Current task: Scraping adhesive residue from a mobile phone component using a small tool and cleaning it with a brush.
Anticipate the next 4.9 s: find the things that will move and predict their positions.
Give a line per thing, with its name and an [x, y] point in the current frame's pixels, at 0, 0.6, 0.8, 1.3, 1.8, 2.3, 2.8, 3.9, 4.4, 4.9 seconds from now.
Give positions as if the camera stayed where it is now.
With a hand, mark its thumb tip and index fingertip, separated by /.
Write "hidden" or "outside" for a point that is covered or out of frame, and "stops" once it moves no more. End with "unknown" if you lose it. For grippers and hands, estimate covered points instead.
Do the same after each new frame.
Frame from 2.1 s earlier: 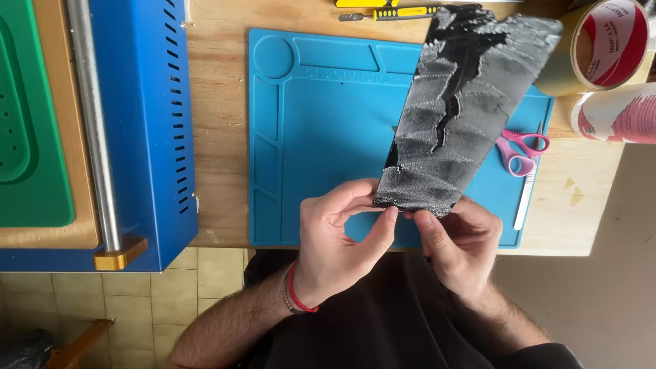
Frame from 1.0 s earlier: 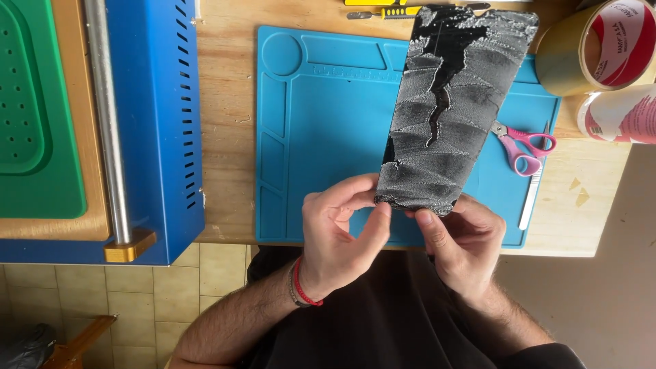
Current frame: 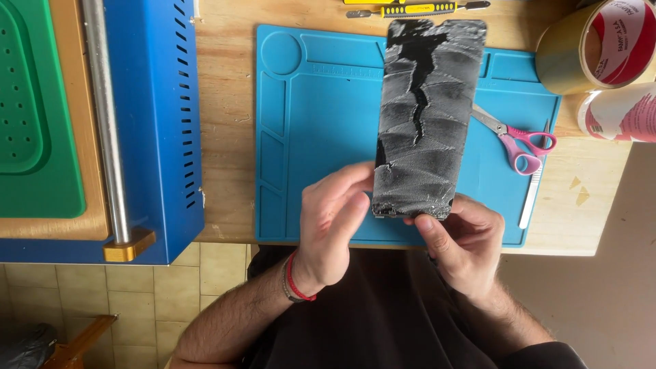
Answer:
phone screen panel with adhesive residue: [425, 121] [386, 141] [355, 134] [323, 132] [365, 129] [390, 139] [346, 126] [340, 128] [338, 139] [338, 154]
metal scalpel: [535, 177] [535, 177] [535, 177] [534, 178] [551, 190] [581, 205] [470, 217] [446, 179] [442, 176] [440, 174]
left hand: [363, 195]/[389, 170] [327, 148]/[411, 121] [301, 145]/[387, 107] [284, 145]/[346, 107] [321, 145]/[404, 116] [375, 215]/[346, 171] [332, 168]/[386, 109] [332, 149]/[314, 91] [336, 162]/[304, 105] [351, 181]/[298, 123]
right hand: [420, 217]/[414, 224] [410, 233]/[413, 238] [416, 234]/[426, 227] [516, 183]/[535, 188] [550, 194]/[553, 201] [587, 202]/[586, 195] [457, 218]/[469, 216] [432, 178]/[443, 180] [429, 171]/[438, 178] [429, 168]/[437, 177]

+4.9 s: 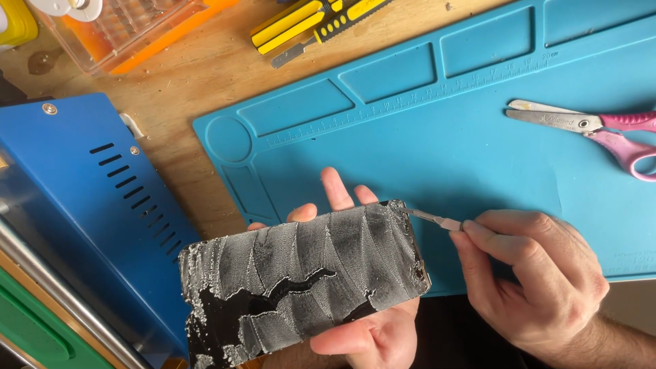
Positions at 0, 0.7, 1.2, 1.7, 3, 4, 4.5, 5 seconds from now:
phone screen panel with adhesive residue: [304, 282] [304, 302] [309, 296] [313, 278] [321, 272] [325, 273] [333, 256] [379, 231]
metal scalpel: [478, 233] [481, 235] [478, 231] [477, 223] [497, 235] [491, 217] [528, 226] [584, 222]
left hand: [309, 348]/[259, 239] [367, 317]/[351, 208] outside/[280, 246] [323, 346]/[269, 241] [323, 335]/[289, 222] [335, 335]/[272, 234] [353, 292]/[338, 263] [366, 324]/[370, 254]
right hand: [461, 221]/[475, 237] [465, 224]/[481, 239] [464, 220]/[478, 235] [467, 212]/[478, 226] [481, 225]/[495, 238] [480, 206]/[489, 223] [515, 219]/[532, 230] [567, 234]/[592, 219]

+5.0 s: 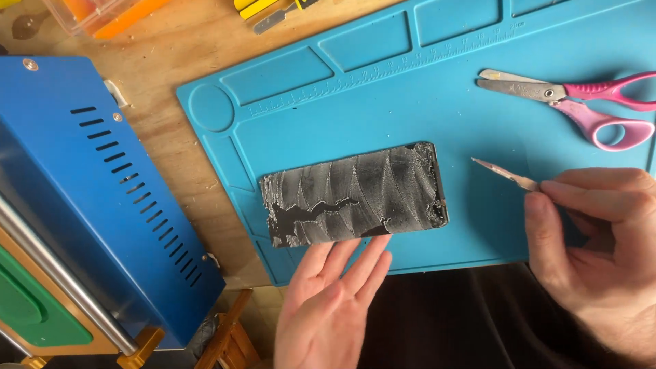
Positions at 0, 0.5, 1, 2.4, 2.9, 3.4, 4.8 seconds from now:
phone screen panel with adhesive residue: [355, 195] [352, 186] [358, 183] [394, 204] [395, 203] [396, 202] [395, 213]
metal scalpel: [551, 191] [509, 165] [512, 172] [508, 186] [511, 172] [506, 169] [502, 170]
left hand: [339, 281]/[346, 220] [446, 233]/[413, 167] [444, 202]/[424, 160] [461, 205]/[425, 164] [461, 202]/[427, 163] [458, 202]/[427, 163] [462, 215]/[426, 168]
right hand: [536, 203]/[559, 187] [497, 160]/[500, 150] [502, 166]/[499, 158] [495, 169]/[497, 170] [496, 164]/[495, 154] [490, 160]/[489, 149] [486, 157]/[484, 153]

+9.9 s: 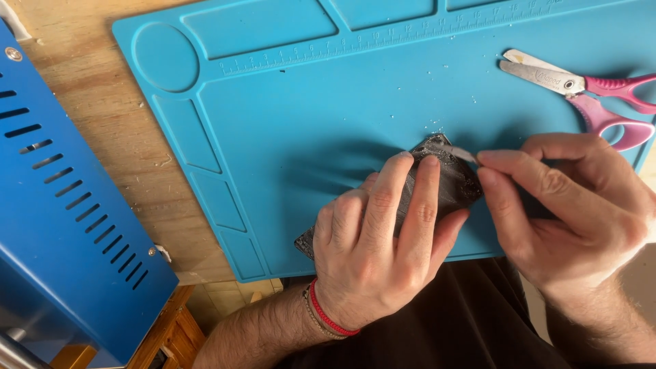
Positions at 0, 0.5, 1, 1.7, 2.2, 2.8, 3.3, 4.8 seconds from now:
phone screen panel with adhesive residue: [392, 206] [391, 206] [406, 218] [404, 220] [405, 222] [404, 221] [409, 217] [360, 205]
metal scalpel: [499, 166] [499, 162] [495, 183] [492, 180] [495, 182] [506, 175] [521, 171] [523, 157]
left hand: [467, 218]/[430, 161] [466, 219]/[431, 161] [472, 241]/[433, 165] [460, 237]/[426, 181] [462, 240]/[427, 182] [462, 240]/[426, 181] [453, 234]/[424, 184] [404, 220]/[408, 194]
right hand: [490, 150]/[492, 147] [485, 149]/[487, 148] [485, 162]/[484, 165] [484, 158]/[482, 163] [485, 163]/[483, 164] [491, 153]/[494, 155] [509, 163]/[513, 153] [509, 140]/[503, 147]

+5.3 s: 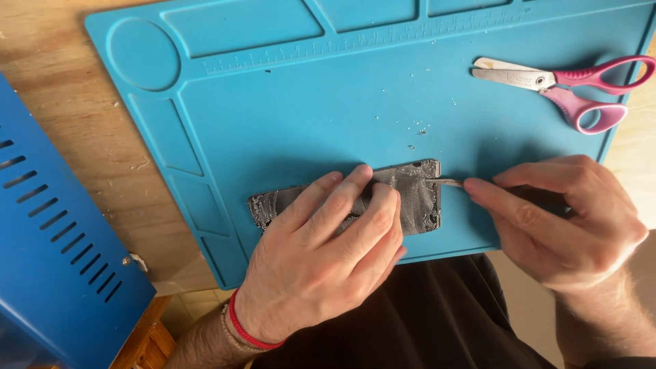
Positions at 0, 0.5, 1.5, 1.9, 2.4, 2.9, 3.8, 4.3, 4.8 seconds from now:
phone screen panel with adhesive residue: [346, 207] [353, 204] [390, 228] [388, 228] [388, 228] [396, 239] [398, 247] [399, 237] [399, 236]
metal scalpel: [492, 188] [496, 183] [472, 197] [471, 194] [463, 189] [538, 163] [512, 226] [505, 219] [501, 217]
left hand: [398, 220]/[387, 216] [427, 229]/[400, 203] [449, 226]/[401, 207] [447, 225]/[402, 208] [444, 226]/[402, 209] [434, 255]/[399, 228] [442, 259]/[404, 238] [434, 242]/[434, 198] [434, 241]/[433, 198]
right hand: [509, 172]/[473, 184] [507, 172]/[486, 182] [483, 175]/[462, 189] [486, 172]/[459, 185] [474, 163]/[453, 175] [533, 150]/[539, 157] [505, 212]/[498, 215] [509, 205]/[496, 209] [509, 201]/[491, 207]

